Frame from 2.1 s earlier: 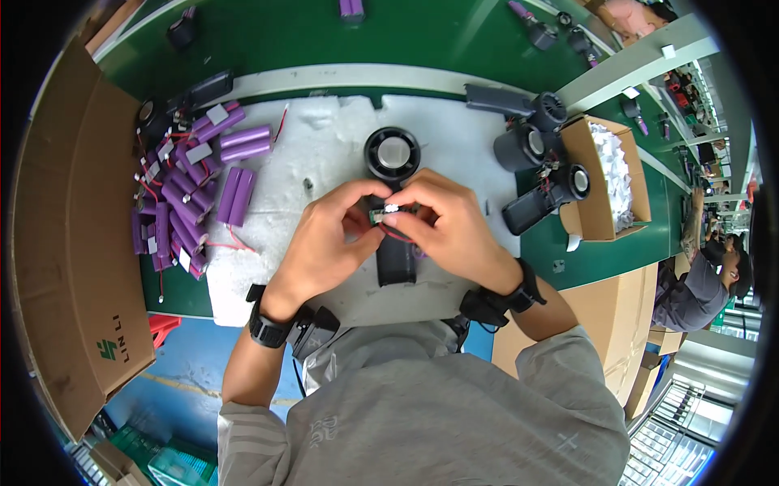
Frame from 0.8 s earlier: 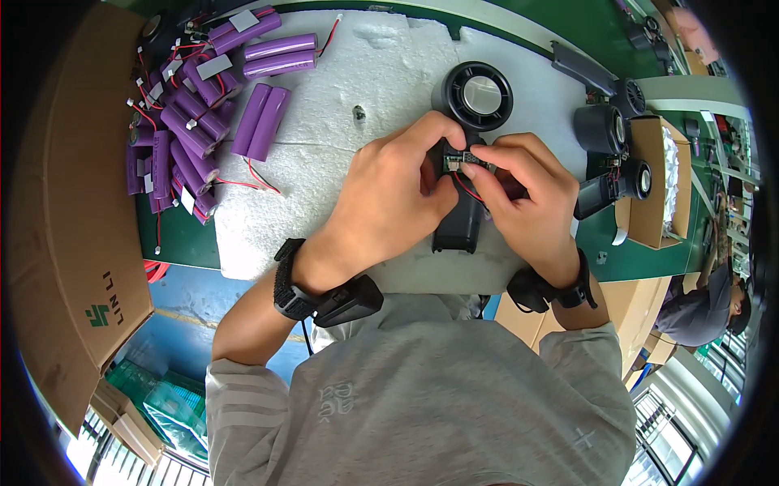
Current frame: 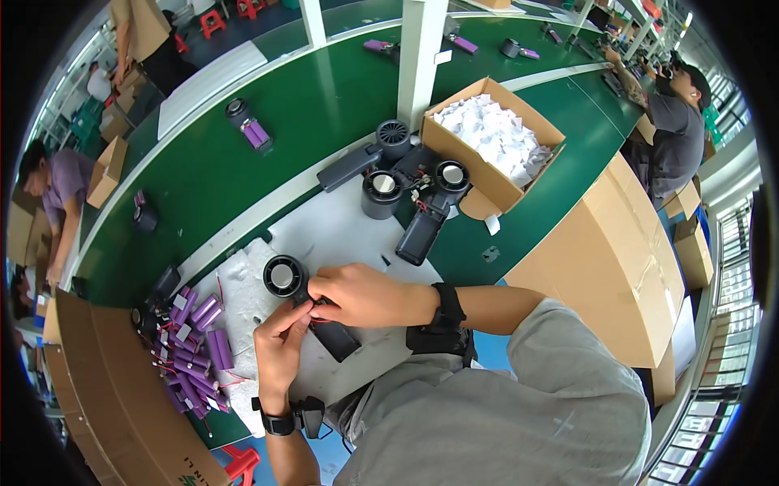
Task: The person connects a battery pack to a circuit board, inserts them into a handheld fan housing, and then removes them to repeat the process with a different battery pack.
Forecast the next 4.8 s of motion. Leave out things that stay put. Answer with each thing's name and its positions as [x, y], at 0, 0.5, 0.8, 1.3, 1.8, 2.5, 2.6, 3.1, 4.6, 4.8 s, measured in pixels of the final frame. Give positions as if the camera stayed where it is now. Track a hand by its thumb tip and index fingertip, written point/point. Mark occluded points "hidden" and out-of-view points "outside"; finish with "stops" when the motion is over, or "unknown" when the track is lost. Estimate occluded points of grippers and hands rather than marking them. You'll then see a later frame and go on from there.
black handheld fan housing: [307, 304] [302, 303] [299, 308] [305, 303] [304, 301] [307, 301] [305, 301] [296, 300] [284, 302] [283, 301]
purple two-cell battery pack: [351, 312] [351, 312] [351, 312] [351, 312] [351, 312] [351, 312] [351, 312] [351, 312] [336, 332] [325, 333]
left hand: [309, 318]/[309, 303] [299, 328]/[302, 306] [293, 335]/[294, 313] [299, 340]/[304, 319] [310, 337]/[317, 313] [308, 341]/[312, 321] [308, 338]/[311, 316] [320, 332]/[318, 305] [316, 328]/[303, 305] [314, 326]/[304, 304]
right hand: [321, 312]/[325, 298] [365, 312]/[362, 306] [362, 325]/[362, 319] [374, 327]/[369, 316] [389, 316]/[383, 307] [380, 331]/[378, 323] [379, 330]/[375, 321] [496, 116]/[496, 114] [390, 355]/[325, 321] [376, 358]/[321, 322]

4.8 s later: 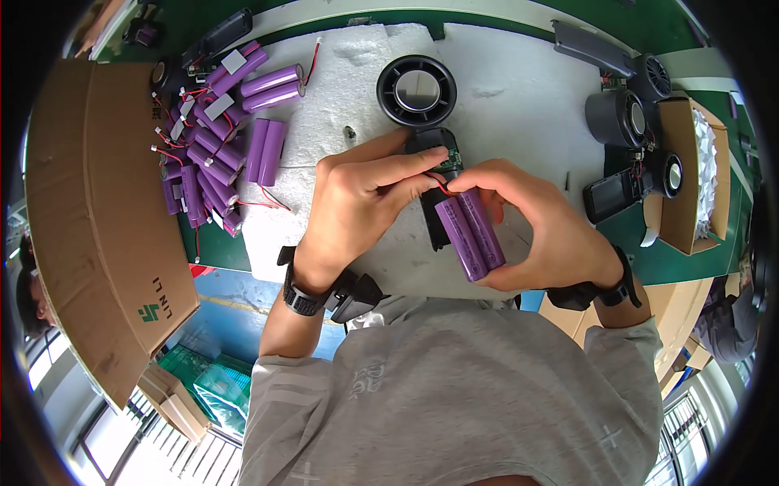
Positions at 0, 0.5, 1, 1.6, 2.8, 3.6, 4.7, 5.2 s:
black handheld fan housing: [430, 139] [440, 136] [448, 135] [456, 131] [461, 118] outside stops
purple two-cell battery pack: [470, 233] [451, 221] [456, 211] [463, 207] [468, 183] outside stops
purple two-cell battery pack: [265, 152] [265, 152] [265, 152] [265, 152] [265, 152] hidden [308, 165] [501, 190]
left hand: [426, 184]/[435, 149] [423, 180]/[443, 149] [422, 179]/[445, 148] [438, 198]/[450, 152] [445, 196]/[452, 144] [341, 132]/[324, 98] [347, 173]/[320, 108] [189, 61]/[167, 29]
right hand: [482, 282]/[453, 195] [466, 253]/[437, 194] [475, 246]/[452, 205] [468, 240]/[455, 204] [467, 231]/[447, 172] [481, 138]/[476, 89] [468, 166]/[458, 148] [473, 172]/[446, 139]

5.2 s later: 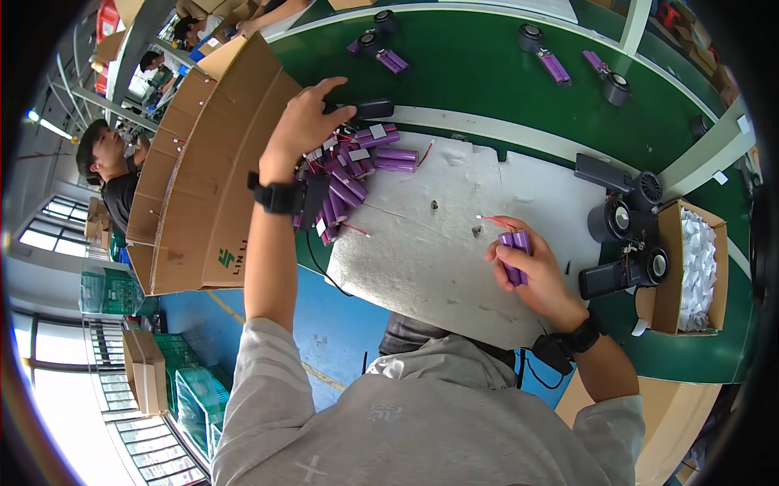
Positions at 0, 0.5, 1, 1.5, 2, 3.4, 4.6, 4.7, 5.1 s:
purple two-cell battery pack: [516, 258] [512, 262] [543, 247] [538, 238] [529, 254] [517, 260] hidden hidden hidden
black handheld fan housing: [353, 113] [347, 112] [490, 241] [514, 226] [517, 228] [515, 225] [503, 221] stops
small green circuit board: hidden hidden [461, 263] [491, 241] [496, 239] [494, 243] [490, 240] [498, 235] hidden
left hand: [349, 115]/[340, 84] [341, 110]/[324, 98] [469, 210]/[489, 169] [488, 246]/[492, 224] [491, 254]/[500, 230] [491, 253]/[501, 244] [493, 253]/[490, 248] [495, 248]/[490, 247] [491, 239]/[492, 246]
right hand: [501, 247]/[490, 226] [490, 253]/[488, 247] [520, 231]/[524, 225] [512, 239]/[530, 222] [517, 255]/[526, 237] [511, 260]/[515, 245] [499, 274]/[507, 260] [499, 273]/[507, 261] [503, 266]/[506, 256]

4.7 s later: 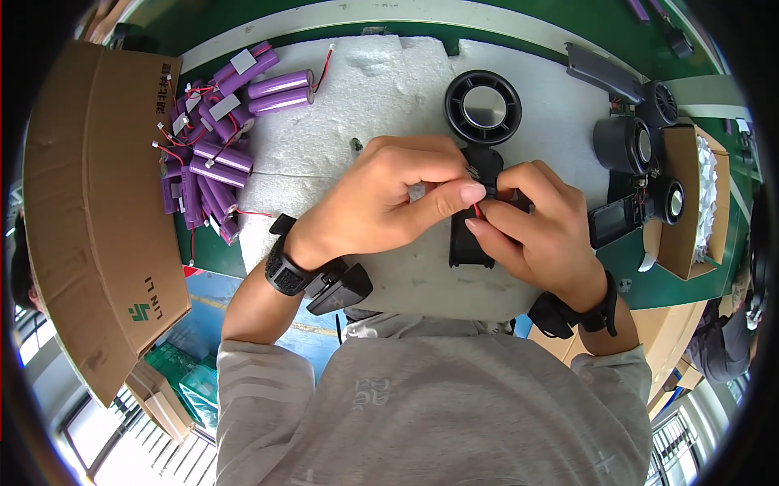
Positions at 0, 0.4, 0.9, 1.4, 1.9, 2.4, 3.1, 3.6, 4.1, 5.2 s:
left hand: [471, 200]/[461, 194] [463, 188]/[463, 192] [465, 191]/[466, 193] [465, 196]/[474, 185] [447, 201]/[473, 164] [449, 197]/[480, 160] stops
right hand: [477, 225]/[487, 208] [483, 216]/[486, 202] [483, 213]/[484, 204] [482, 209]/[486, 201] [480, 218]/[485, 207] [480, 213]/[485, 205] stops

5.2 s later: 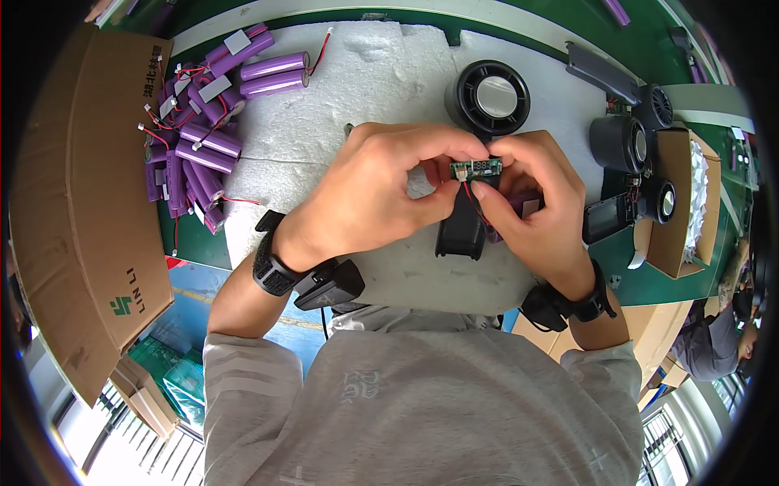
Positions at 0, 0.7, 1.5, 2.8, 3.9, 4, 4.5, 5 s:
small green circuit board: [476, 169] [485, 164] [488, 164] [476, 170] [485, 183] [482, 176] [475, 173] [466, 171]
left hand: [443, 183]/[480, 153] [447, 177]/[473, 152] [446, 174]/[473, 155] [443, 177]/[472, 150] [448, 185]/[491, 170] [449, 186]/[490, 170] [449, 192]/[480, 167] [437, 183]/[469, 162]
right hand: [481, 182]/[493, 156] [482, 180]/[498, 152] [485, 179]/[488, 143] [486, 179]/[490, 160] [504, 199]/[511, 179] [520, 206]/[527, 188] [521, 239]/[527, 227] [513, 238]/[524, 229]

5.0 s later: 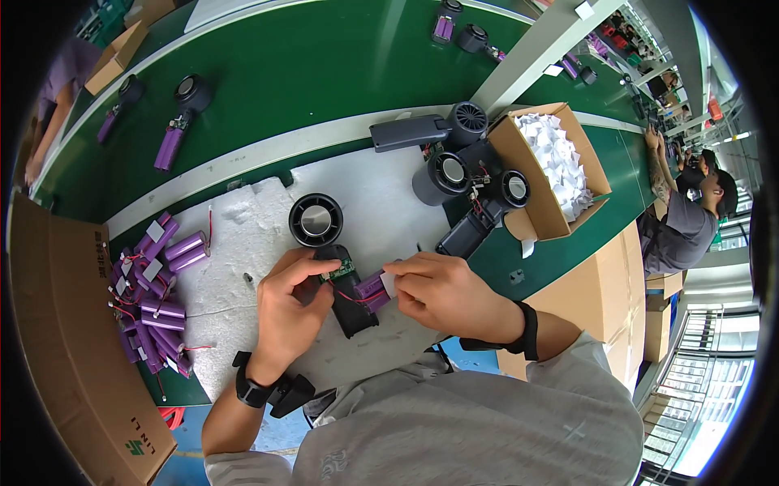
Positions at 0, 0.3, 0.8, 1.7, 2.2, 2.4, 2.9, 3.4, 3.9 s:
purple two-cell battery pack: [381, 288] [381, 288] [381, 288] [381, 288] [372, 298] [375, 298] [382, 299] [364, 311] [344, 302]
black handheld fan housing: [331, 255] [334, 254] [333, 253] [337, 248] [318, 241] stops
small green circuit board: [338, 269] [340, 267] [340, 267] [342, 265] [324, 257] [326, 259] [331, 259] stops
left hand: [323, 287]/[335, 262] [325, 287]/[337, 261] [323, 288]/[336, 262] [329, 284]/[340, 258] [312, 278]/[322, 249] stops
right hand: [399, 298]/[401, 287] [399, 301]/[402, 291] [399, 297]/[402, 291] [452, 241]/[445, 214] [380, 303]/[359, 271] [392, 312]/[357, 270] [419, 348]/[353, 278] [398, 350]/[346, 278] [375, 323]/[332, 280]

